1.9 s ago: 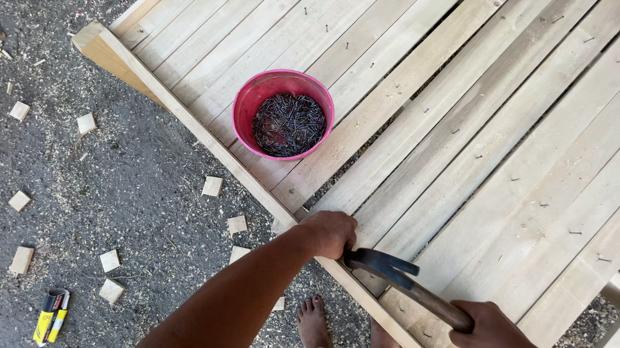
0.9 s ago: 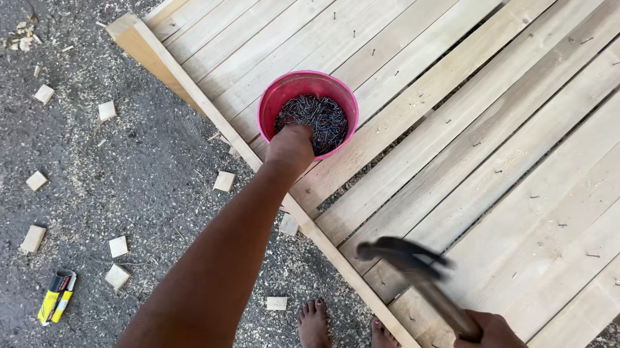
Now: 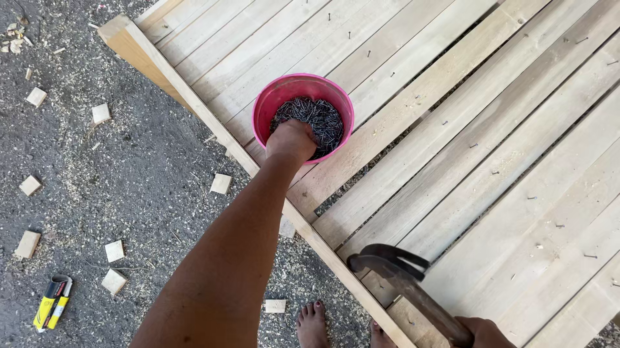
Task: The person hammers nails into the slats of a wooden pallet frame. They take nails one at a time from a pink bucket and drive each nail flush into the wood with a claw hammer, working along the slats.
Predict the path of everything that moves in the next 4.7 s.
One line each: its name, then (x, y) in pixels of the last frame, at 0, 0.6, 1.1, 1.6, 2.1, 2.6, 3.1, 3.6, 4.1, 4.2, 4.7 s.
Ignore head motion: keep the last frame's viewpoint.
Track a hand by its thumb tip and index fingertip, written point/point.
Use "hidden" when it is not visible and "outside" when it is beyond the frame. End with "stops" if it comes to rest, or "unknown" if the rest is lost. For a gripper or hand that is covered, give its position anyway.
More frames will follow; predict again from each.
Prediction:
claw hammer with wooden handle: (405, 284) (418, 283) (398, 235) (392, 233) (393, 232) (393, 233) (392, 235) (381, 253) (382, 254) (377, 255) (400, 249)
small dark nail: hidden hidden hidden hidden (334, 199) hidden hidden hidden hidden hidden (331, 235)
left hand: (308, 142)/(315, 139) (305, 132)/(311, 127) (305, 134)/(310, 128) (313, 137)/(312, 131) (333, 201)/(334, 194) (323, 233)/(328, 232) (325, 236)/(332, 235) (322, 229)/(329, 228) stops
right hand: (449, 341)/(450, 327) (457, 340)/(455, 325) (441, 289)/(441, 280) (436, 283)/(434, 273) (435, 283)/(438, 279) (435, 282)/(439, 278) (429, 293)/(433, 290) (421, 315)/(422, 310) (418, 315)/(422, 310) (421, 315)/(421, 304) (431, 312)/(436, 312)

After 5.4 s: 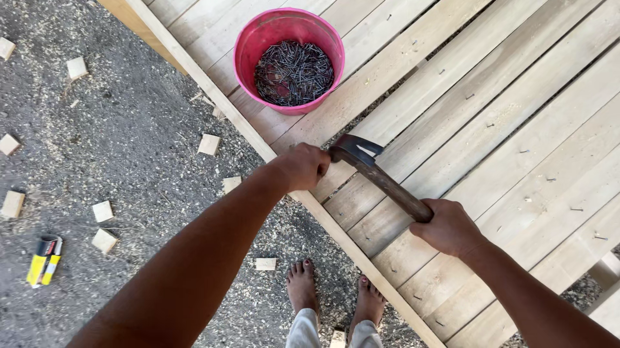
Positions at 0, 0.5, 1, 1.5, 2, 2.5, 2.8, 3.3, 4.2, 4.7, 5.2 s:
claw hammer with wooden handle: (380, 178) (380, 175) (379, 175) (388, 190) (389, 207) (377, 205) (378, 216) (380, 222) (372, 224) (374, 210) (374, 210)
small dark nail: hidden hidden (318, 177) (318, 182) (320, 178) (317, 177) (319, 186) (318, 191) hidden hidden hidden
left hand: (315, 178)/(321, 175) (310, 175)/(319, 177) (314, 183)/(320, 184) (312, 186)/(319, 186) (313, 184)/(321, 183) (310, 180)/(319, 182) (311, 186)/(319, 190) (312, 190)/(318, 194) (310, 189)/(317, 190) (314, 138)/(323, 139) (283, 94)/(286, 85)
right hand: (413, 230)/(415, 218) (415, 226)/(417, 218) (416, 225)/(417, 218) (413, 247)/(416, 244) (416, 267)/(421, 267) (419, 252)/(421, 247) (420, 256)/(420, 250) (419, 258)/(417, 250) (410, 266)/(414, 263) (406, 269)/(412, 267) (407, 262)/(411, 257)

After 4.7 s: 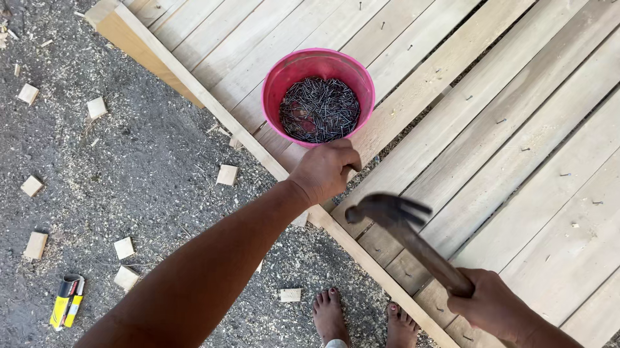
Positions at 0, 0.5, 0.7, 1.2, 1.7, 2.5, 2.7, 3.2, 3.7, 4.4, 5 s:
claw hammer with wooden handle: (409, 238) (409, 237) (424, 226) (417, 238) (390, 202) (384, 181) (385, 182) stops
left hand: (346, 169)/(355, 170) (308, 125)/(310, 115) (310, 122)/(312, 114) (324, 128)/(316, 118) (315, 116)/(317, 109) (312, 119)/(319, 108) (316, 121)/(319, 106) (326, 122)/(330, 117) (315, 123)/(320, 122) (315, 120)/(323, 115) (312, 80)/(317, 81)
right hand: (452, 302)/(459, 299) (453, 294)/(457, 288) (451, 293)/(458, 288) (451, 298)/(463, 299) (427, 250)/(428, 239) (421, 218)/(427, 213) stops

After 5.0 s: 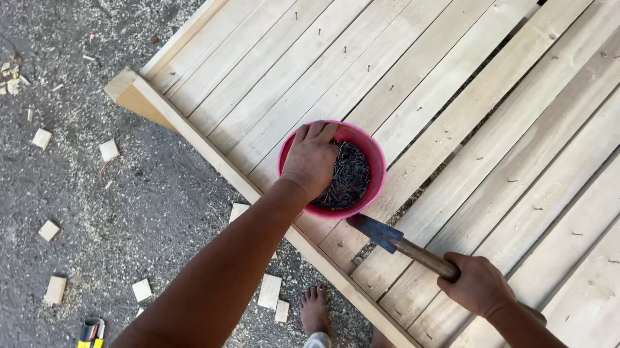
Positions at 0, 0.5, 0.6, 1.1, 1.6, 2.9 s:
claw hammer with wooden handle: (401, 245) (397, 230) (395, 218) (398, 227) (400, 240) (407, 263)
pink bucket of nails: (332, 169) (327, 143) (327, 119) (325, 114) stops
small dark nail: hidden hidden hidden (338, 191) (325, 210) (339, 251)
left hand: (330, 158)/(334, 157) (314, 107)/(319, 110) (310, 87)/(313, 87) (340, 198)/(343, 195) (328, 220)/(331, 212) (334, 256)/(341, 256)
right hand: (439, 277)/(442, 272) (425, 262)/(434, 260) (425, 253)/(434, 253) (431, 265)/(437, 260) (442, 274)/(441, 266) (442, 304)/(450, 304)

